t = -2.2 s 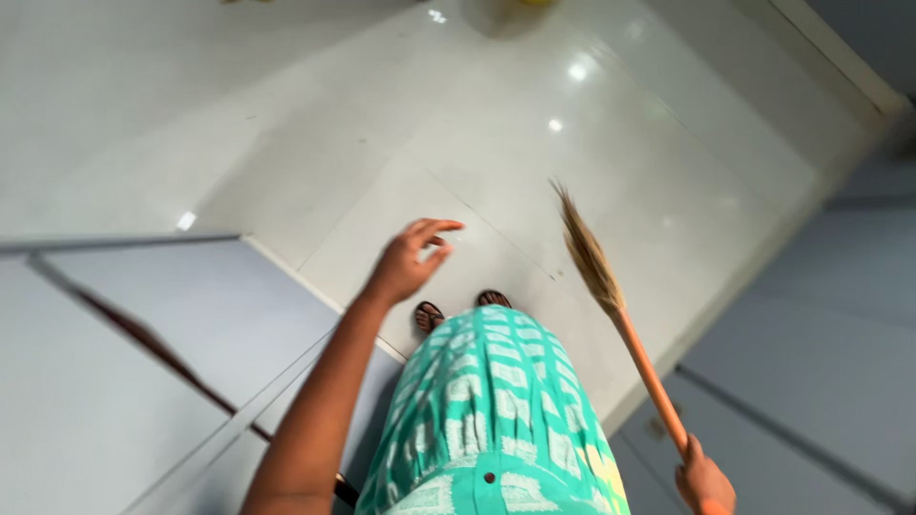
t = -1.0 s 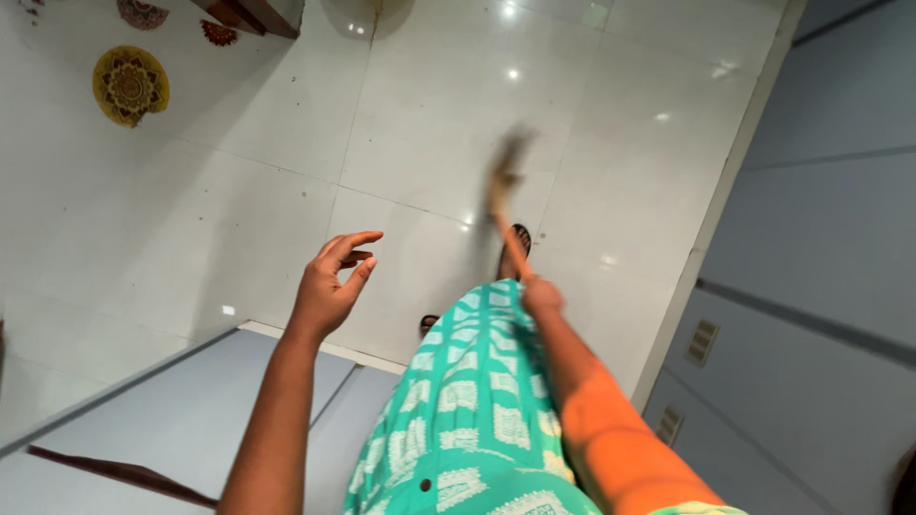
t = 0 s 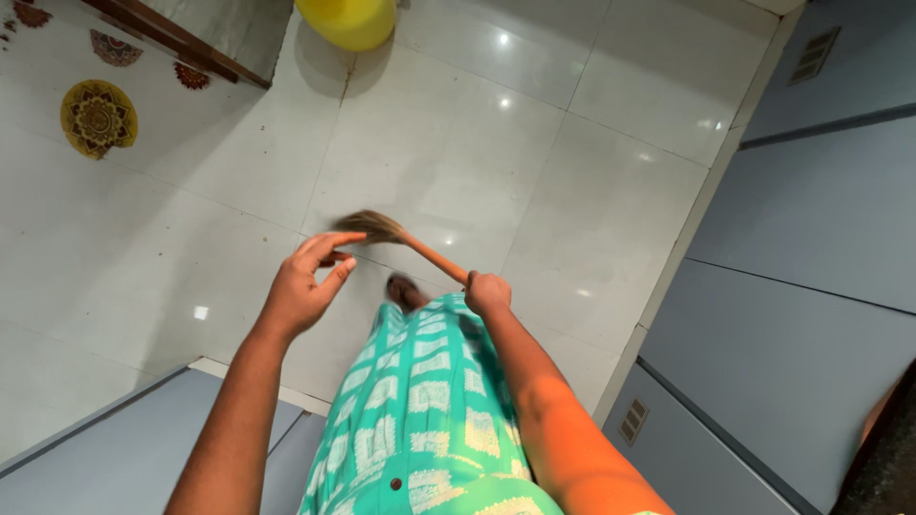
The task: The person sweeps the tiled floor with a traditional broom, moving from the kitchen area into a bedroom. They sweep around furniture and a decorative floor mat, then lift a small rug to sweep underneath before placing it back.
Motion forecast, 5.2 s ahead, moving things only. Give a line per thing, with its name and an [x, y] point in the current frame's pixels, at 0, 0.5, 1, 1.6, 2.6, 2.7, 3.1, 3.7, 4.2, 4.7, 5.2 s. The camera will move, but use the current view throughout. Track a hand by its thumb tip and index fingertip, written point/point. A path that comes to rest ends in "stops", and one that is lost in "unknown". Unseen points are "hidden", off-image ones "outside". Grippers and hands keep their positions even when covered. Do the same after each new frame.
grass broom with orange handle: [411, 242] [554, 164] [366, 119] [265, 116] [121, 82] [148, 85] [168, 145] [267, 161] [269, 235] [133, 187] [285, 288]
left hand: [353, 260]/[361, 235] [291, 108]/[300, 84] [155, 24]/outside [38, 69]/[26, 46] [104, 171]/[96, 170] [117, 186]/[107, 184] [166, 227]/[149, 222] [127, 268]/[111, 267] [38, 284]/[22, 289] [51, 345]/[33, 349] [44, 486]/[26, 487]
right hand: [470, 286]/[472, 282] [558, 229]/[570, 230] [464, 173]/[463, 161] [349, 95]/[355, 90] [208, 72]/[212, 61] [218, 98]/[229, 86] [271, 105]/[263, 90] [264, 81]/[272, 73] [271, 127]/[272, 124] [186, 140]/[186, 130] [268, 230]/[274, 225]

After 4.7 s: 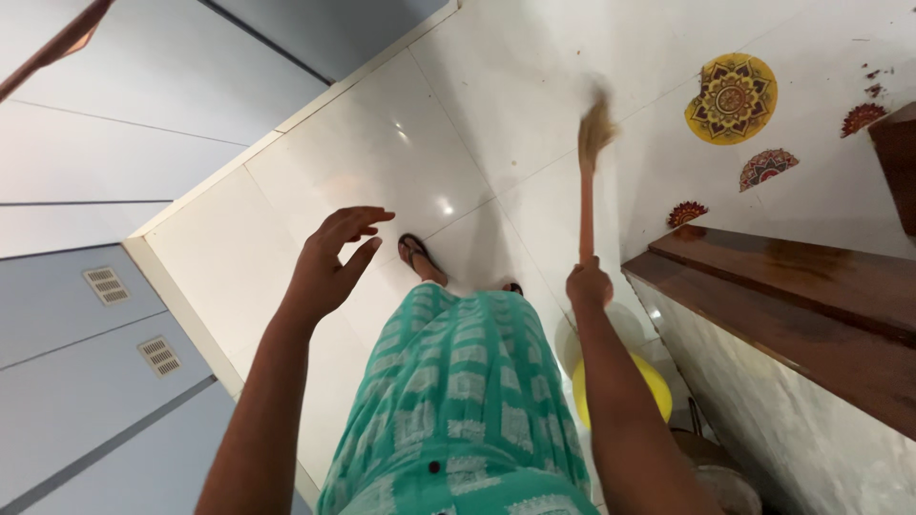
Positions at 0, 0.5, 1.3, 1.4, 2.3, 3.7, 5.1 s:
grass broom with orange handle: [587, 179] [415, 227] [378, 146] [428, 90] outside outside [659, 34]
left hand: [377, 238]/[388, 214] [262, 107]/[274, 82] outside outside outside outside outside
right hand: [578, 263]/[589, 262] [463, 264]/[468, 265] [412, 174]/[420, 182] [453, 162]/[459, 162] [503, 55]/[522, 57] [551, 12]/[570, 13] [578, 147]/[606, 135]

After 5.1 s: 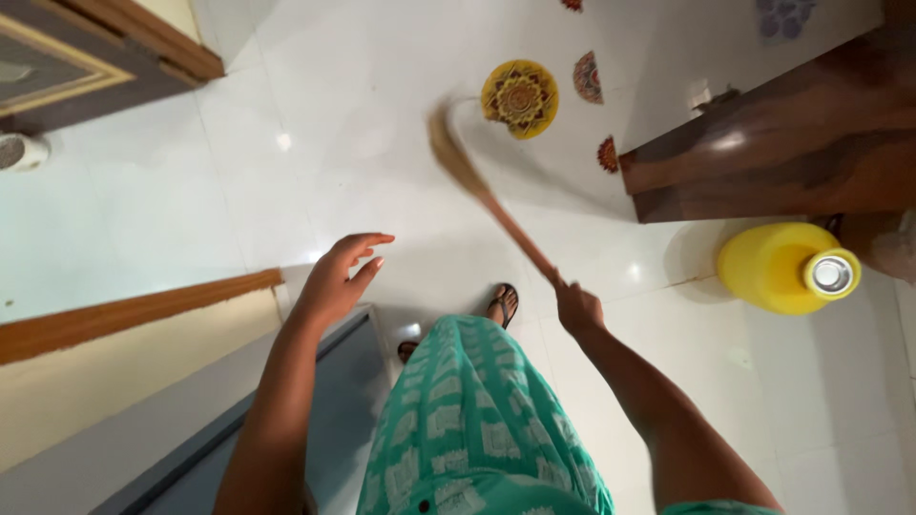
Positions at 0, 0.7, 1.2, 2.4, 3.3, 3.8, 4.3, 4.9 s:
grass broom with orange handle: [491, 205] [610, 266] [531, 202] [614, 136] outside outside outside outside
left hand: [383, 261]/[390, 239] [501, 210]/[511, 190] [534, 193]/[544, 176] outside outside outside outside outside
right hand: [564, 297]/[559, 268] [660, 414]/[668, 377] [545, 280]/[551, 278] [590, 182]/[597, 194] [642, 71]/[650, 63] outside/[695, 4] [678, 69]/[688, 61] [617, 20]/[618, 28]

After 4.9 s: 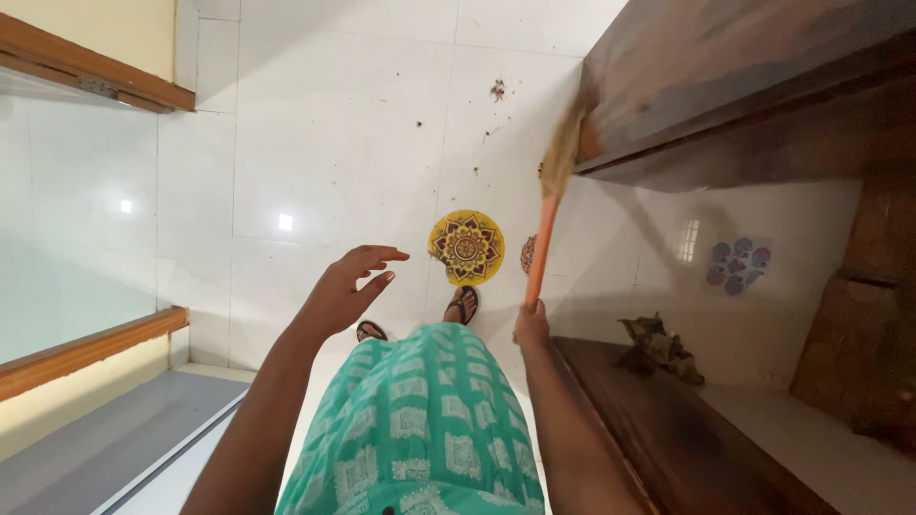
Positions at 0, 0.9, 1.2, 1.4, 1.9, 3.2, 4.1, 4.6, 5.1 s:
grass broom with orange handle: [550, 205] [487, 169] [469, 294] [455, 255] [404, 423] [400, 217] [256, 351] [272, 297] [197, 402]
left hand: [392, 275]/[404, 257] [339, 311]/[348, 290] [306, 369]/[313, 345] [289, 436]/[296, 412] [252, 509]/[255, 483] [175, 445]/[174, 421] outside outside outside
right hand: [523, 302]/[528, 301] [491, 264]/[493, 268] [467, 322]/[467, 336] [472, 343]/[486, 336] [475, 432]/[483, 410] [465, 318]/[472, 294] [355, 404]/[350, 381] [320, 344]/[333, 335] [251, 393]/[251, 379]

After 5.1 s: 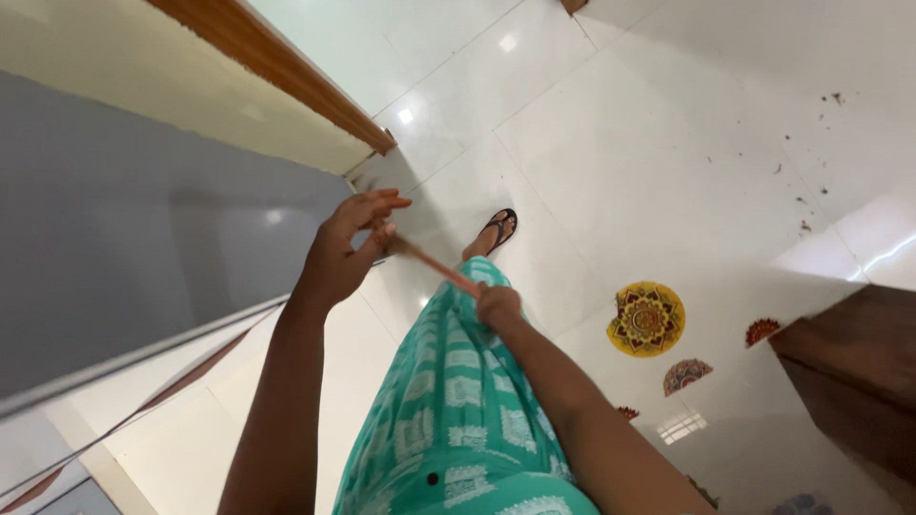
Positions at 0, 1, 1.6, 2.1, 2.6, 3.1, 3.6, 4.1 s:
grass broom with orange handle: [426, 259] [502, 151] [635, 41] [742, 27] outside outside [811, 25] [832, 58]
left hand: [391, 228]/[404, 204] outside outside outside outside outside outside outside
right hand: [482, 298]/[482, 284] [541, 199]/[541, 200] [604, 159]/[620, 153] [669, 96]/[681, 108] [737, 45]/[738, 54] [777, 69]/[774, 57] [802, 126]/[809, 121] [791, 168]/[800, 166]

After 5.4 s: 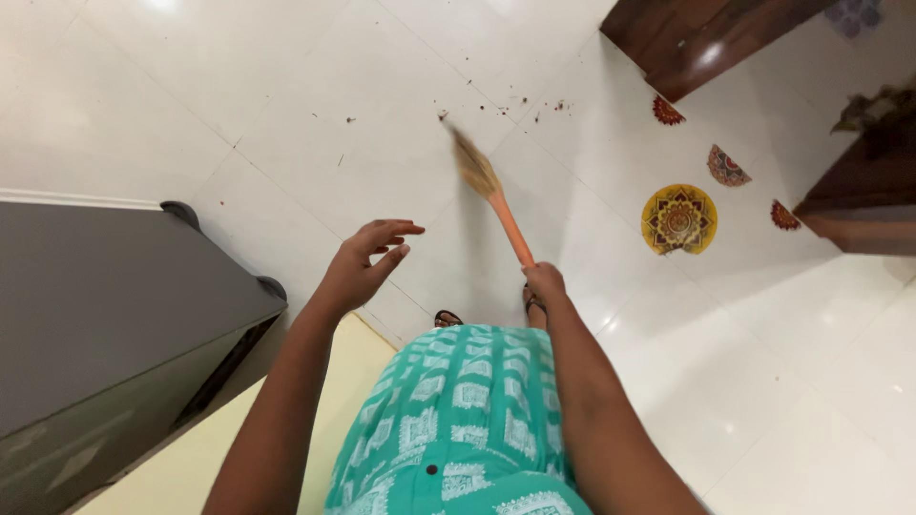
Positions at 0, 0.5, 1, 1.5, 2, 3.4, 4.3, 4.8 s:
grass broom with orange handle: [499, 203] [617, 227] [567, 114] [609, 124] [670, 77] [589, 88] [486, 16] [465, 141]
left hand: [404, 249]/[416, 231] [420, 179]/[432, 162] [521, 40]/[532, 24] outside outside outside [383, 155]/[370, 135] [489, 257]/[461, 238]
right hand: [522, 266]/[527, 272] [603, 277]/[606, 291] [606, 219]/[611, 210] [618, 184]/[624, 188] [665, 181]/[681, 173] [612, 148]/[615, 152] [530, 27]/[516, 42] [462, 127]/[451, 161]

